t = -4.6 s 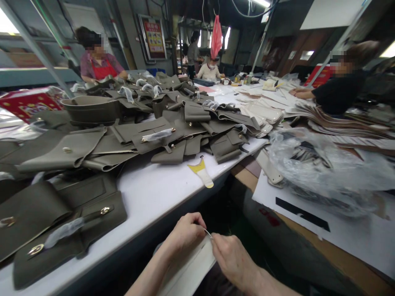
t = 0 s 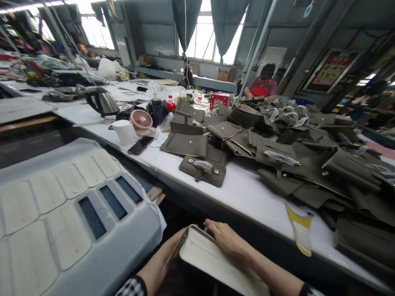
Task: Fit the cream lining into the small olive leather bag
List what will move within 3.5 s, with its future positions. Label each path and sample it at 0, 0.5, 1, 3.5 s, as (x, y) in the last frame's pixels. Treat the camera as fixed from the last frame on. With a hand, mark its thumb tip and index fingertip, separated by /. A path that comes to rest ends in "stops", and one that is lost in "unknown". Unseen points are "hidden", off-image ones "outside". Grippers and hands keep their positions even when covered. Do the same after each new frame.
small olive leather bag with cream lining: (219, 267) (211, 264) (219, 269) (221, 261)
right hand: (207, 219)/(204, 234) (197, 222)/(191, 237) (205, 233)/(198, 225) outside

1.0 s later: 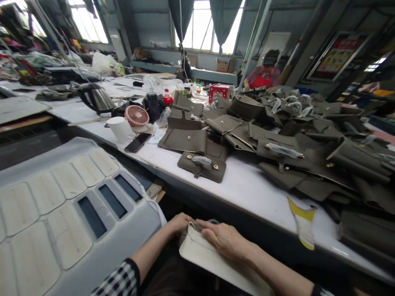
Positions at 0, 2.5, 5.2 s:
small olive leather bag with cream lining: (219, 266) (220, 258) hidden
right hand: (204, 230)/(197, 222) outside outside

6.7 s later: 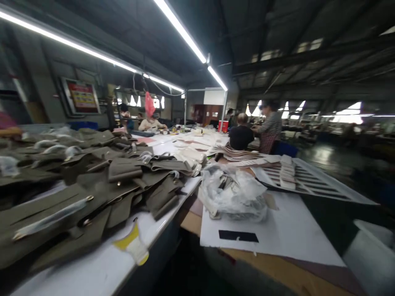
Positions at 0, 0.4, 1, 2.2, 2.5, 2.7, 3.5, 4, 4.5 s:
yellow scraper with white handle: (133, 244) (133, 244) (133, 244) outside outside outside outside outside outside

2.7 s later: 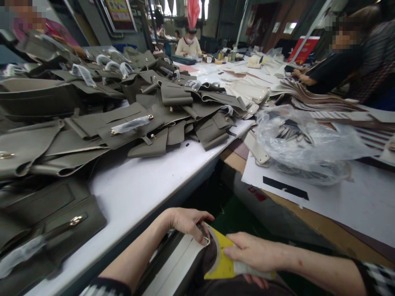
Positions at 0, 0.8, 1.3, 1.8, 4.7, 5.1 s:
small olive leather bag with cream lining: (175, 266) (176, 265) (174, 263) (173, 266) (169, 295) (169, 290)
yellow scraper with white handle: (227, 259) (220, 257) (216, 258) (212, 257) (196, 217) (211, 221)
left hand: (208, 255)/(215, 220) (206, 250)/(214, 215) (203, 249)/(214, 213) (202, 251)/(215, 208) (189, 231)/(180, 253) (190, 234)/(183, 218)
right hand: (227, 253)/(226, 259) (215, 247)/(219, 260) (210, 247)/(211, 260) (202, 245)/(205, 262) (192, 222)/(201, 229) (207, 225)/(214, 223)

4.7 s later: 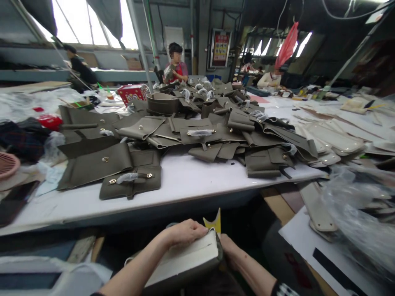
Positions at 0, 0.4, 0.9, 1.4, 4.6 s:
yellow scraper with white handle: (215, 229) (229, 241) (223, 226) (224, 229) (137, 244)
left hand: (211, 230)/(196, 242) (210, 234)/(207, 220) (211, 233)/(211, 214) (210, 232)/(210, 233) (125, 252)/(133, 248)
right hand: (212, 230)/(216, 243) (226, 239)/(231, 245) (207, 217)/(221, 219) (207, 217)/(218, 222) (105, 266)/(129, 247)

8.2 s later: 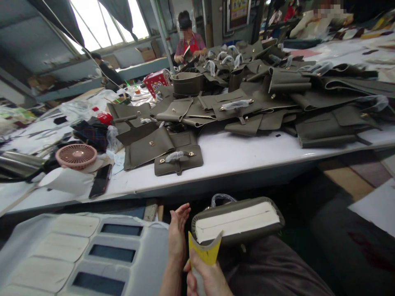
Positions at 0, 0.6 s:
yellow scraper with white handle: (203, 258) (214, 251)
left hand: (178, 207)/(192, 204) (202, 203)/(210, 212)
right hand: (193, 246)/(187, 270) (204, 238)/(196, 267)

